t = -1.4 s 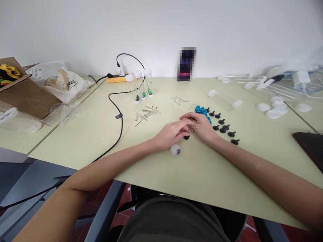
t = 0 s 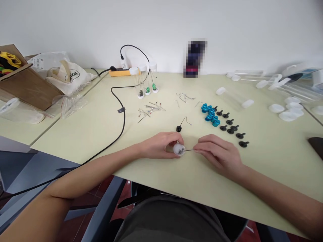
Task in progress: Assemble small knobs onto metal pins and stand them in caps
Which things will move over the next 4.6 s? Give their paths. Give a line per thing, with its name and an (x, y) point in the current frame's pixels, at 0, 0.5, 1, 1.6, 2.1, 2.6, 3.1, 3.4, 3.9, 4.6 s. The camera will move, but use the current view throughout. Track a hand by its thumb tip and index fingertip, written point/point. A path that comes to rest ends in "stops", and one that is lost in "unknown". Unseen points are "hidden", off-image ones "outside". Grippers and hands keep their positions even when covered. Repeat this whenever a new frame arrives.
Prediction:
small silver hex key: (189, 150) (185, 153) (184, 153) (184, 153) (183, 152) (185, 149) (191, 134) (192, 130) (192, 131) (191, 133)
left hand: (180, 156)/(183, 148) (179, 157)/(184, 151) (179, 157)/(183, 151) (179, 157)/(182, 151) (180, 157)/(181, 149) (183, 161)/(181, 149) (177, 132)/(179, 124) (185, 132)/(188, 128) (187, 133)/(184, 129) (187, 136)/(177, 128)
right hand: (201, 149)/(195, 150) (195, 153)/(187, 154) (195, 152)/(187, 154) (195, 153)/(187, 153) (196, 151)/(187, 152) (193, 148)/(188, 150) (198, 138)/(199, 141) (201, 135)/(201, 137) (200, 136)/(198, 137) (200, 139)/(198, 141)

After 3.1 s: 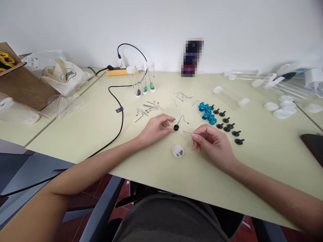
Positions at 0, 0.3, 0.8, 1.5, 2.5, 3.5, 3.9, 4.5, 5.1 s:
left hand: (175, 130)/(177, 123) (182, 130)/(185, 127) (184, 131)/(181, 128) (184, 134)/(175, 126) (184, 132)/(184, 129) (185, 137)/(186, 133) (183, 128)/(184, 128) stops
right hand: (195, 136)/(195, 139) (197, 133)/(198, 135) (197, 134)/(195, 135) (197, 137)/(195, 139) (196, 138)/(193, 139) (192, 137)/(192, 143) (193, 136)/(189, 134) (193, 136)/(192, 131) (193, 136)/(187, 130)

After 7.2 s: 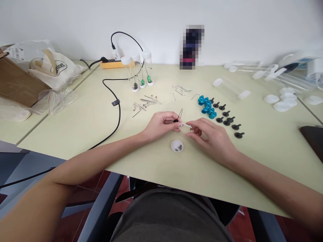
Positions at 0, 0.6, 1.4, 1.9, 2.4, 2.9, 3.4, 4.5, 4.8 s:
black knob with bent metal wire: (176, 121) (176, 121) (177, 123) (178, 125) (169, 115) (170, 113) (172, 113) (177, 118) (180, 122)
small silver hex key: (187, 125) (186, 126) (186, 127) (188, 128) (185, 119) (183, 98) stops
black round base with stem: (220, 120) (220, 120) (220, 120) (220, 120) (220, 120) (220, 120) (220, 120) (192, 133) (192, 133)
left hand: (183, 126)/(184, 125) (184, 126)/(183, 125) (184, 127)/(184, 126) (184, 131)/(183, 126) (177, 118)/(172, 117) (171, 109)/(175, 109) (172, 110)/(176, 111) (177, 116)/(180, 115) (180, 122)/(183, 118)
right hand: (192, 132)/(186, 126) (197, 131)/(190, 130) (195, 129)/(186, 130) (196, 128)/(187, 127) (198, 128)/(190, 121) (191, 127)/(184, 124) (187, 125)/(183, 112) (197, 132)/(194, 133) (193, 133)/(195, 135)

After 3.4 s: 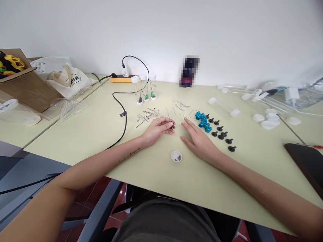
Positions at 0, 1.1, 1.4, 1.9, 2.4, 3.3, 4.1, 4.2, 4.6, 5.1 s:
black knob with bent metal wire: (173, 126) (177, 131) (180, 134) stops
black round base with stem: (215, 134) (190, 145) (190, 145) (192, 141) (184, 149) hidden hidden hidden hidden (190, 140)
left hand: (173, 124)/(176, 124) (177, 129)/(179, 129) (180, 134)/(182, 131) (181, 138)/(182, 133) (181, 136)/(183, 133) (181, 135)/(182, 132) (178, 129)/(183, 132) (178, 129)/(183, 132) (180, 136)/(183, 132) (179, 133)/(181, 133)
right hand: (185, 137)/(182, 126) (194, 144)/(191, 145) (191, 145)/(193, 147) (191, 143)/(187, 140) (190, 144)/(183, 146) (189, 143)/(191, 146) (192, 141)/(187, 144) (192, 141)/(186, 143) (192, 141)/(185, 138) (192, 142)/(187, 135)

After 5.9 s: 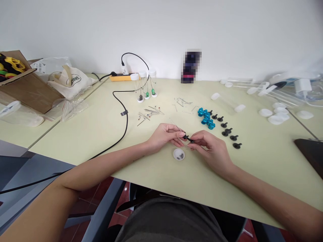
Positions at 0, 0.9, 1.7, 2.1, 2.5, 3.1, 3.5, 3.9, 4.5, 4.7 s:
left hand: (186, 133)/(186, 134) (187, 135)/(186, 134) (186, 135)/(185, 134) (185, 135)/(184, 138) (186, 141)/(187, 133) (183, 134)/(185, 132) (185, 137)/(190, 133) (186, 141)/(188, 136) stops
right hand: (192, 144)/(192, 142) (192, 144)/(185, 134) (192, 142)/(187, 134) (192, 140)/(188, 136) (191, 141)/(187, 139) (192, 140)/(188, 135) (194, 141)/(193, 135) (194, 142)/(191, 138) (195, 144)/(190, 141) (195, 144)/(190, 142)

